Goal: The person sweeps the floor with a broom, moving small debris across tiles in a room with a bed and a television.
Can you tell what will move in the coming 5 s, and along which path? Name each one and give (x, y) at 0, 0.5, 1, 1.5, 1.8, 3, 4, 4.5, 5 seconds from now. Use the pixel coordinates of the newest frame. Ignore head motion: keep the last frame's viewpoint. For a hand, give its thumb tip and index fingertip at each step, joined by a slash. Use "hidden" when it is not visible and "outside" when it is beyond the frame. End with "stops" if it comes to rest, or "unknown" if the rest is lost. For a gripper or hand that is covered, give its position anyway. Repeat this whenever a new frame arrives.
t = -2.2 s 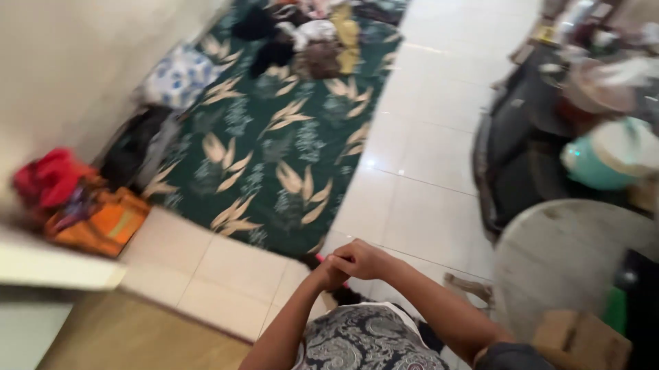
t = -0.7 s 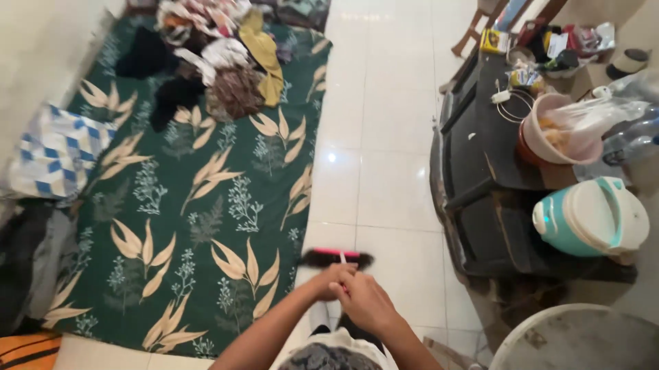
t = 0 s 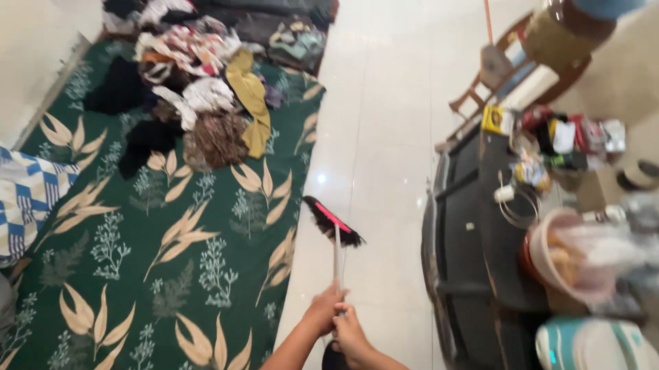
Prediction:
pink broom with black bristles: (337, 236) (346, 145) (354, 234) outside outside (432, 366) (464, 292) (440, 242) (449, 175)
left hand: (340, 318)/(348, 294) (275, 313)/(277, 293) (349, 346)/(353, 324) outside outside outside/(407, 350) (420, 326)/(420, 309) (399, 295)/(397, 281) (462, 255)/(460, 242)
right hand: (335, 316)/(334, 304) (342, 208)/(336, 199) (370, 277)/(362, 278) (432, 369)/(407, 357) outside outside (527, 352)/(524, 340) (475, 304)/(475, 295) (453, 223)/(454, 225)

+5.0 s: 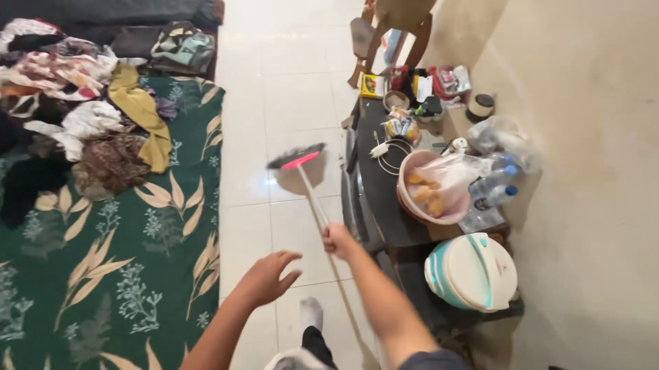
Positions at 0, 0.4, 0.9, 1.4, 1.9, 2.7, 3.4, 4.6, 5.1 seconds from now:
pink broom with black bristles: (306, 182) (338, 199) (324, 179) (305, 137) (315, 140) (319, 123) (291, 70) (279, 111) (218, 103)
left hand: (296, 274)/(298, 259) (353, 256)/(357, 242) (313, 201)/(316, 191) (276, 166)/(278, 159) (289, 157)/(293, 153) (339, 160)/(347, 146) (296, 125)/(306, 111) (300, 164)/(303, 156) (270, 119)/(269, 119)
right hand: (322, 233)/(322, 236) (351, 242)/(353, 246) (335, 211)/(337, 217) (328, 183)/(326, 183) (324, 184)/(322, 181) (349, 157)/(352, 156) (302, 127)/(307, 125) (299, 145)/(297, 142) (262, 90)/(258, 102)

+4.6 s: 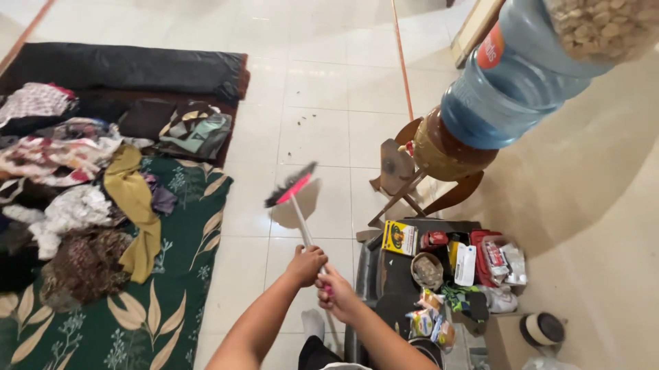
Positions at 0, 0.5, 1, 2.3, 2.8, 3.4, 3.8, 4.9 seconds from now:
pink broom with black bristles: (300, 213) (219, 285) outside outside (180, 302) outside outside (212, 288)
left hand: (319, 276)/(323, 265) (290, 286)/(289, 284) (206, 357)/(203, 352) outside outside outside outside (234, 324)/(231, 308)
right hand: (321, 276)/(319, 266) (284, 308)/(277, 305) outside outside (162, 369)/(177, 360) outside outside (228, 351)/(211, 348)

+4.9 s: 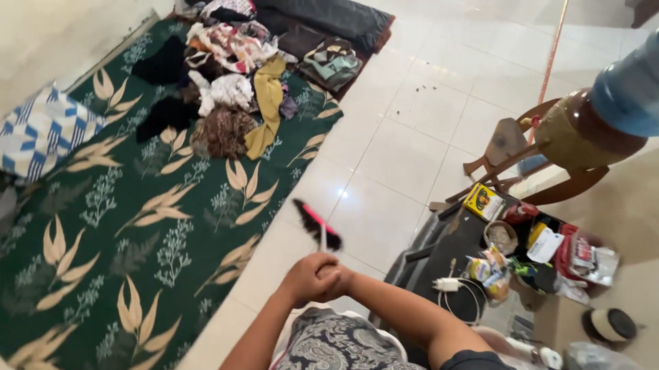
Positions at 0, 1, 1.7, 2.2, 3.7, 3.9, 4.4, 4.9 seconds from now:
pink broom with black bristles: (321, 232) (326, 132) (411, 53) (381, 84) (369, 136) (338, 178) (356, 280) (339, 360)
left hand: (334, 274)/(333, 259) (353, 167)/(355, 157) (375, 136)/(364, 129) (403, 111)/(404, 104) (392, 176)/(393, 169) (350, 198)/(354, 190) (346, 289)/(359, 282) outside
right hand: (313, 293)/(301, 284) (348, 139)/(365, 142) (384, 91)/(398, 95) (408, 94)/(423, 97) (398, 150)/(410, 160) (347, 183)/(355, 184) (381, 288)/(364, 280) (340, 345)/(331, 337)

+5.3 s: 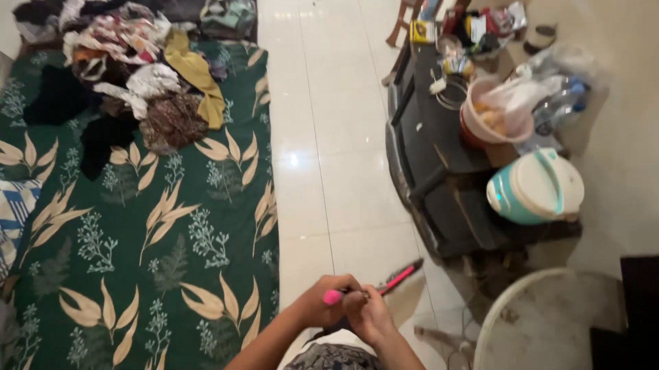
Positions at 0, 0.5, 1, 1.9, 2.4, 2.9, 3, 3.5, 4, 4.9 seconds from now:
pink broom with black bristles: (383, 287) (333, 263) (368, 217) (345, 178) (342, 207) (339, 177) (349, 146) (377, 75) (383, 66) (384, 17)
left hand: (357, 297)/(357, 295) (303, 269)/(300, 270) (366, 312)/(368, 301) (327, 281)/(334, 266) (353, 219)/(359, 212) (406, 179)/(412, 175) (400, 159)/(406, 158) (373, 113)/(378, 105) (342, 63)/(345, 63) (372, 19)/(367, 26)
right hand: (360, 285)/(353, 288) (291, 255)/(290, 256) (360, 261)/(358, 261) (347, 217)/(354, 226) (406, 235)/(400, 237) (368, 176)/(359, 178) (365, 157)/(356, 160) (367, 107)/(360, 110) (394, 96)/(392, 99) (360, 55)/(358, 56)

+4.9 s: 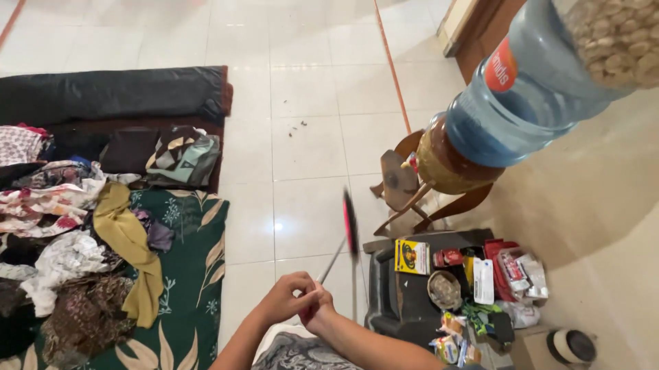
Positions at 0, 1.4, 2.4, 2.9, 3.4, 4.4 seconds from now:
pink broom with black bristles: (343, 243) (234, 288) outside outside outside outside
left hand: (318, 294)/(313, 297) (288, 291)/(282, 286) outside outside outside outside
right hand: (312, 278)/(308, 284) (334, 309)/(308, 321) outside outside outside outside

